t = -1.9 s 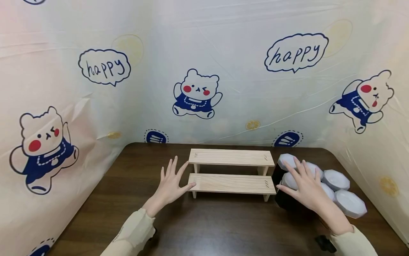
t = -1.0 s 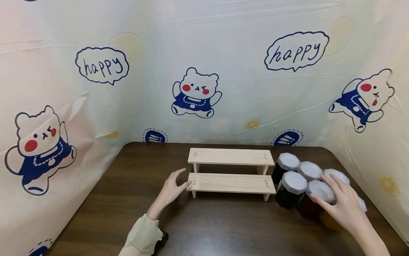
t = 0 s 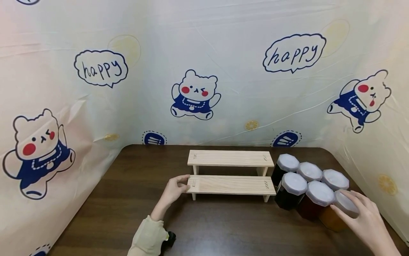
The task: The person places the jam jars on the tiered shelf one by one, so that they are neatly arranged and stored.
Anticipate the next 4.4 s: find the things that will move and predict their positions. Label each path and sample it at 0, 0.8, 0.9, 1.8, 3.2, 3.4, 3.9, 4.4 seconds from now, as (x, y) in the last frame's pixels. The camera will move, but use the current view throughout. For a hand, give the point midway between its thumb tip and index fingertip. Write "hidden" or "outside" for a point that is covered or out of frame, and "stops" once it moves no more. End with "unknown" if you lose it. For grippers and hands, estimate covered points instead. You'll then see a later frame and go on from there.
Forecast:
amber jam jar with white lid: (339, 211) (339, 211) (339, 211) (350, 207) (348, 183) (335, 178) (310, 169) (288, 162)
right hand: (332, 200) (334, 200) (334, 200) (346, 195) (342, 170) (329, 167) (304, 158) (281, 151)

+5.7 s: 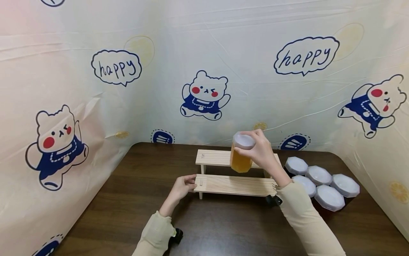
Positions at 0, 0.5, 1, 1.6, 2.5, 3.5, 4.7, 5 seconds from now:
amber jam jar with white lid: (242, 153) (229, 149) (220, 146) (216, 145) stops
right hand: (232, 142) (218, 138) (209, 134) (204, 134) (217, 138) (248, 157) (294, 178) (303, 182)

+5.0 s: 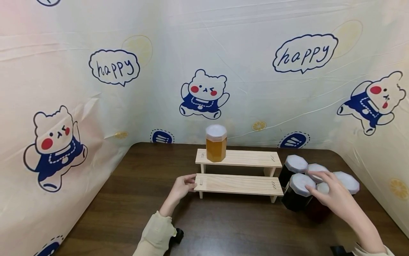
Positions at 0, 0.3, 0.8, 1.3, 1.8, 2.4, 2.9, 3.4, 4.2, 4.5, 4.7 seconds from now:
red jam jar with white lid: (320, 205) (320, 205) (320, 205) (320, 205) (322, 202) (321, 203) (321, 203) (327, 202) (329, 197) (325, 193) (322, 192)
right hand: (303, 180) (311, 184) (318, 191) (321, 194) (319, 194) (317, 194) (317, 194) (324, 190) (328, 184) (323, 182) (321, 182)

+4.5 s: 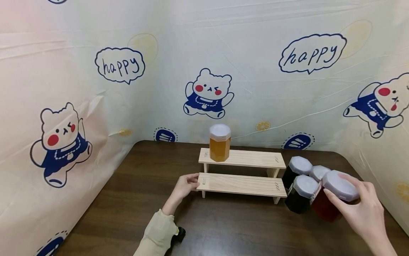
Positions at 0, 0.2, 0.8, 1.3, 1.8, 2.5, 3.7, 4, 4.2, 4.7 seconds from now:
red jam jar with white lid: (333, 196) (330, 195) (315, 188) (297, 179) (280, 169) (262, 159) (244, 146) stops
right hand: (329, 184) (326, 184) (310, 176) (292, 167) (274, 158) (255, 147) (235, 136) stops

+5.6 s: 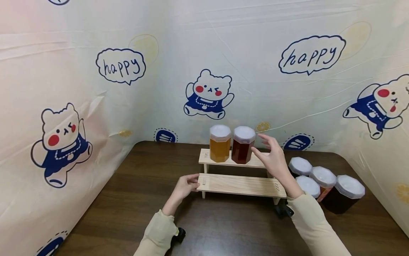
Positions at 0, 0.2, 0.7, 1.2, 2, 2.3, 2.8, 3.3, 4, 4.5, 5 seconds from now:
right hand: (250, 142) (254, 146) (265, 154) (277, 166) (296, 179) (298, 182) (299, 186) (298, 187) (297, 187) (296, 185) (299, 181)

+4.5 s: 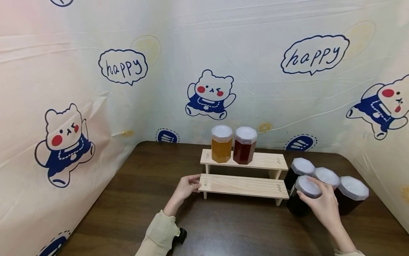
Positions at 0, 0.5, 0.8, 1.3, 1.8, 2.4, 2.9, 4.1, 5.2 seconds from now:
dark jam jar with white lid: (304, 196) (305, 194) (307, 191) (303, 181) (297, 173) (291, 164) (282, 155) (270, 147) (269, 147)
right hand: (298, 186) (302, 182) (302, 178) (299, 170) (292, 162) (284, 152) (275, 144) (262, 136) (264, 137)

